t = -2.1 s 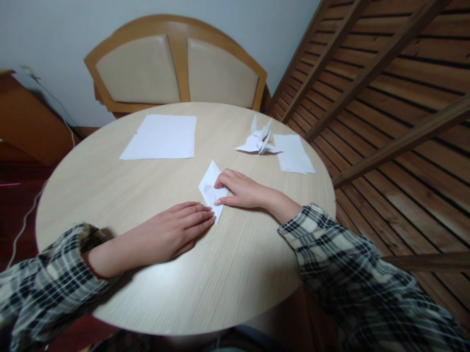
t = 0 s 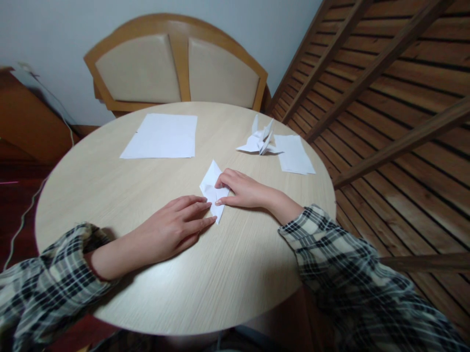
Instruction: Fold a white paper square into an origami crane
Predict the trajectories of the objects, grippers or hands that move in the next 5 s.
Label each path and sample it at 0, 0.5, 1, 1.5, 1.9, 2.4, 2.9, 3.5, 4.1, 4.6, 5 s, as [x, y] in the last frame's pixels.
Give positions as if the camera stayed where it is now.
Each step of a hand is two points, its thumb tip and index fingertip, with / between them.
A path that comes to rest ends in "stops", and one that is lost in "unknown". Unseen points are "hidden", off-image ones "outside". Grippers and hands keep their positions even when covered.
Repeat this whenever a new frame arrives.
left hand: [202, 230]/[218, 221] [202, 229]/[216, 216] [202, 229]/[214, 215] [201, 229]/[213, 214] [202, 228]/[213, 213] [202, 218]/[212, 208] [202, 220]/[210, 205] [202, 219]/[207, 204] [202, 218]/[207, 203] [202, 218]/[206, 201] [203, 217]/[206, 195]
right hand: [217, 204]/[217, 190] [217, 203]/[218, 191] [220, 202]/[218, 191] [225, 205]/[213, 188] [224, 206]/[215, 196] [225, 195]/[215, 197] stops

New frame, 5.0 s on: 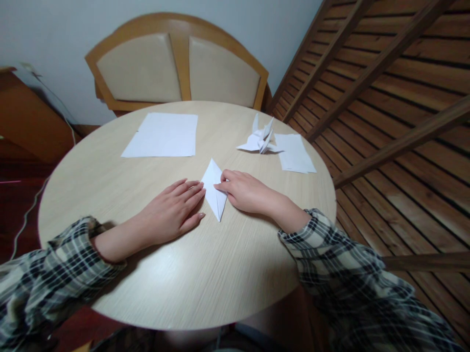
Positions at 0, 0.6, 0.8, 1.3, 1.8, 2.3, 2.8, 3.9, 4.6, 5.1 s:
left hand: [204, 215]/[207, 193] [205, 215]/[209, 196] [206, 215]/[211, 196] [204, 216]/[208, 196] [204, 213]/[208, 193] [210, 202]/[209, 194] [200, 198]/[205, 191] [201, 206]/[213, 204] [200, 223]/[219, 220] [209, 221]/[227, 212]

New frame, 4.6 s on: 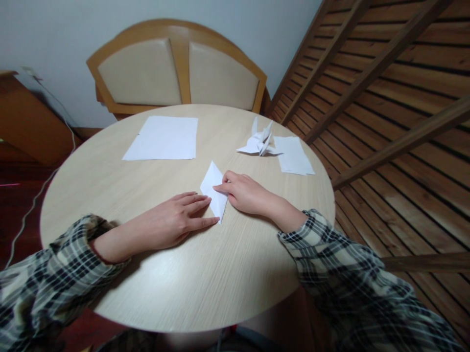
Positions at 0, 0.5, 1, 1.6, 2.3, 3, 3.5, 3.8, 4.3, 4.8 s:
left hand: [201, 224]/[220, 222] [209, 223]/[228, 214] [207, 229]/[229, 225] [205, 229]/[225, 226] [207, 202]/[219, 202] [213, 192]/[213, 177] [214, 192]/[213, 178] [213, 192]/[210, 186] [208, 187]/[212, 187] [207, 192]/[211, 191]
right hand: [226, 193]/[216, 194] [226, 194]/[214, 194] [219, 201]/[212, 187] [220, 191]/[223, 171] [218, 187]/[217, 178] [220, 190]/[216, 178] [221, 190]/[217, 177] [221, 190]/[218, 179] [221, 187]/[220, 189] [226, 188]/[221, 193]

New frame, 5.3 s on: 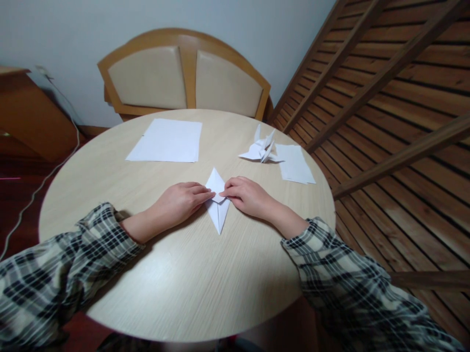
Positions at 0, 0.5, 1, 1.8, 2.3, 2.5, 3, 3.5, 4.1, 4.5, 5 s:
left hand: [207, 201]/[215, 196] [210, 205]/[217, 200] [209, 203]/[216, 201] [205, 203]/[204, 205] [204, 205]/[206, 204] [205, 209]/[210, 202] [202, 215]/[218, 205] [201, 215]/[219, 205] [202, 215]/[218, 205] [203, 212]/[213, 203] [210, 197]/[211, 189]
right hand: [229, 196]/[219, 199] [230, 198]/[220, 200] [230, 202]/[220, 200] [229, 200]/[222, 202] [228, 199]/[222, 202] [228, 199]/[219, 202] [233, 201]/[220, 198] [240, 198]/[226, 194] [236, 199]/[224, 194] [230, 200]/[220, 198] [223, 186]/[218, 188]

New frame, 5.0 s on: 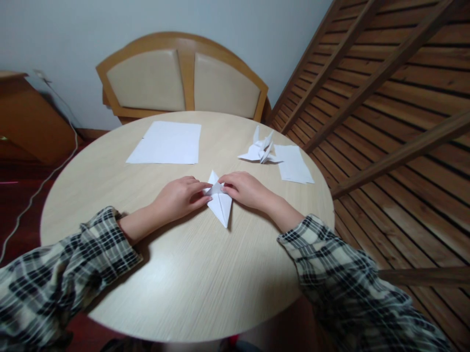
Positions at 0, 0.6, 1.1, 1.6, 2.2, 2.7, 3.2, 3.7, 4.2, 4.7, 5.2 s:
left hand: [210, 198]/[211, 190] [212, 204]/[217, 189] [212, 204]/[218, 189] [211, 201]/[219, 196] [214, 214]/[221, 200] [211, 206]/[206, 208] [209, 229]/[197, 215] [210, 226]/[199, 216] [212, 225]/[201, 214] [216, 235]/[208, 214] [215, 225]/[209, 208]
right hand: [223, 187]/[218, 189] [227, 189]/[222, 193] [232, 192]/[223, 196] [236, 191]/[234, 199] [233, 196]/[232, 205] [236, 197]/[233, 206] [237, 197]/[232, 206] [237, 197]/[233, 207] [237, 197]/[233, 206] [237, 197]/[233, 206] [235, 193]/[229, 200]

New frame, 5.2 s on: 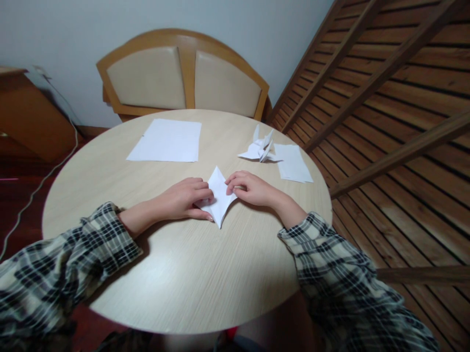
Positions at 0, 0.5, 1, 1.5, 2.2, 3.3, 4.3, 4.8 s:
left hand: [214, 222]/[209, 206] [206, 208]/[212, 208] [205, 200]/[211, 200] [211, 200]/[209, 200] [209, 192]/[207, 196] [205, 205]/[207, 201] [203, 202]/[209, 205] [201, 194]/[206, 197]
right hand: [234, 191]/[228, 198] [229, 190]/[225, 193] [230, 189]/[224, 192] [231, 191]/[224, 192] [224, 200]/[223, 193] [225, 199]/[224, 194] stops

